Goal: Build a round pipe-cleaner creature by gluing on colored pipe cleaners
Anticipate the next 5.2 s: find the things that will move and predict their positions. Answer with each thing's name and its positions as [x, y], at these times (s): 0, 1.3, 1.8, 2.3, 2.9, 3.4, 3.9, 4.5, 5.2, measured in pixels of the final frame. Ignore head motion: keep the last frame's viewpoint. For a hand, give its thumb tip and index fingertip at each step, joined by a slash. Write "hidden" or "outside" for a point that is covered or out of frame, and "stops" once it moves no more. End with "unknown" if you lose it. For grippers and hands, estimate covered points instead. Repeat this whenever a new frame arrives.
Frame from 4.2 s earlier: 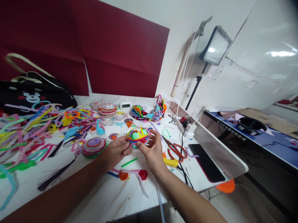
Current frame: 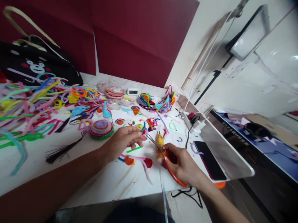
orange-handled scissors: [167, 159] [156, 155] [160, 155] [160, 160] [176, 156] [185, 150] [187, 148] stops
short blue pipe cleaner: [143, 128] [147, 132] [150, 127] [148, 133] [135, 124] [141, 132] [146, 140] [149, 139] [150, 141]
left hand: [143, 133]/[141, 135] [143, 140]/[145, 142] [143, 134]/[140, 136] [141, 128]/[140, 129] [138, 122]/[134, 125] [144, 132]/[138, 137] [150, 140]/[144, 148] [147, 135]/[144, 141] [147, 136]/[143, 142]
right hand: [160, 162]/[164, 159] [151, 152]/[156, 156] [154, 150]/[158, 153] [156, 157]/[159, 157] [172, 156]/[173, 151] [183, 152]/[182, 148] [150, 148]/[151, 154] [152, 145]/[150, 148] [152, 147]/[151, 149]

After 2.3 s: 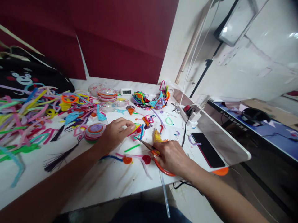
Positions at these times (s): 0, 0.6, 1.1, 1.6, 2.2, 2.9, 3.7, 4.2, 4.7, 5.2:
orange-handled scissors: [156, 155] [171, 150] [181, 143] stops
short blue pipe cleaner: [142, 131] [127, 124] [134, 131] [139, 138] [143, 137] [143, 139] [142, 140] [144, 142] [148, 134] [140, 119]
left hand: [134, 127]/[134, 128] [130, 121]/[127, 124] [137, 130]/[132, 136] [143, 138]/[138, 146] [140, 133]/[138, 139] [140, 134]/[137, 140] [141, 136]/[136, 143] [141, 138]/[137, 144] [129, 127]/[129, 125] [133, 141]/[130, 126]
right hand: [153, 153]/[156, 153] [169, 151]/[169, 146] [180, 145]/[179, 141] [143, 145]/[145, 151] [146, 143]/[145, 145] [146, 145]/[146, 147] [146, 145]/[146, 147] [147, 146]/[148, 150] [151, 139]/[153, 142] [144, 121]/[144, 123]

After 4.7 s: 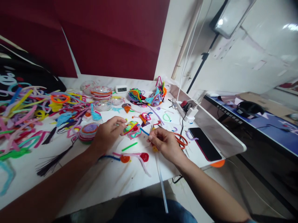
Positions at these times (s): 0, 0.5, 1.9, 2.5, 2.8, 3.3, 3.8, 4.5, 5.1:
multicolored pipe-cleaner creature ball: [133, 129] [132, 129] [132, 129] [130, 123] [129, 123] [133, 118] [142, 113] [158, 110] [156, 112]
short blue pipe cleaner: [145, 132] [136, 117] [136, 114] [139, 108] [136, 107] [146, 106] [158, 102] [171, 101] [150, 122]
left hand: [125, 126]/[125, 123] [130, 139]/[127, 125] [132, 139]/[128, 120] [134, 133]/[124, 115] [134, 132]/[126, 116] [130, 129]/[130, 111] [129, 120]/[129, 106] [136, 112]/[135, 109] [137, 116]/[135, 110]
right hand: [148, 137]/[150, 140] [140, 119]/[141, 121] [139, 118]/[140, 120] [139, 112]/[142, 114] [137, 113]/[140, 114] [145, 112]/[147, 113] [155, 110]/[158, 109] [169, 111]/[170, 112] [161, 125]/[155, 125]

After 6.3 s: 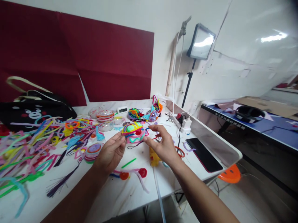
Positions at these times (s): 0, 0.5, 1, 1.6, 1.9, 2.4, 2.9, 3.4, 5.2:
multicolored pipe-cleaner creature ball: [134, 133] [136, 134] [139, 135] [140, 135] stops
left hand: [124, 138]/[123, 130] [129, 140]/[128, 130] [132, 142]/[131, 132] [134, 142]/[132, 133] [133, 143]/[131, 132] [134, 144]/[131, 131] [133, 145]/[130, 131] [133, 144]/[133, 134] unknown
right hand: [144, 137]/[148, 128] [136, 138]/[147, 126] [137, 140]/[149, 129] [140, 140]/[151, 131] [139, 140]/[151, 131] [138, 141]/[153, 131] [139, 139]/[152, 131] [143, 138]/[153, 132] [135, 145]/[157, 131]

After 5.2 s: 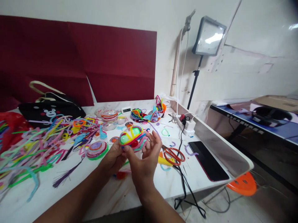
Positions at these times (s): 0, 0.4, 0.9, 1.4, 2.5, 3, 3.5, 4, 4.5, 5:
short blue pipe cleaner: hidden hidden hidden hidden [137, 143] [136, 144] [138, 144] [138, 144] [137, 151] [137, 158]
right hand: [128, 146]/[153, 132] [134, 142]/[154, 132] [134, 141]/[154, 132] [138, 141]/[155, 133] [139, 140]/[153, 134] [138, 141]/[152, 134] [139, 141]/[152, 135] [140, 140]/[154, 135] [137, 143]/[143, 141] [138, 143]/[142, 139]

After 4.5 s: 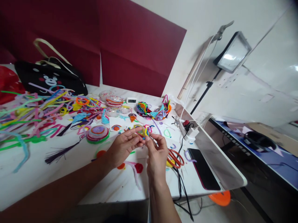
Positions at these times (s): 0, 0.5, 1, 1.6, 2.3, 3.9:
multicolored pipe-cleaner creature ball: [144, 133] [145, 133] [139, 129] [135, 123] [118, 119] [137, 125]
short blue pipe cleaner: [141, 145] [138, 152] stops
left hand: [140, 137]/[142, 128] [141, 137]/[140, 130] [136, 130]/[134, 127] [125, 125]/[124, 123] [116, 123]/[111, 123] [131, 128]/[130, 122]
right hand: [149, 137]/[153, 137] [148, 137]/[152, 134] [151, 138]/[151, 132] [162, 160]/[157, 158] [160, 159]/[155, 158] [161, 159]/[156, 149]

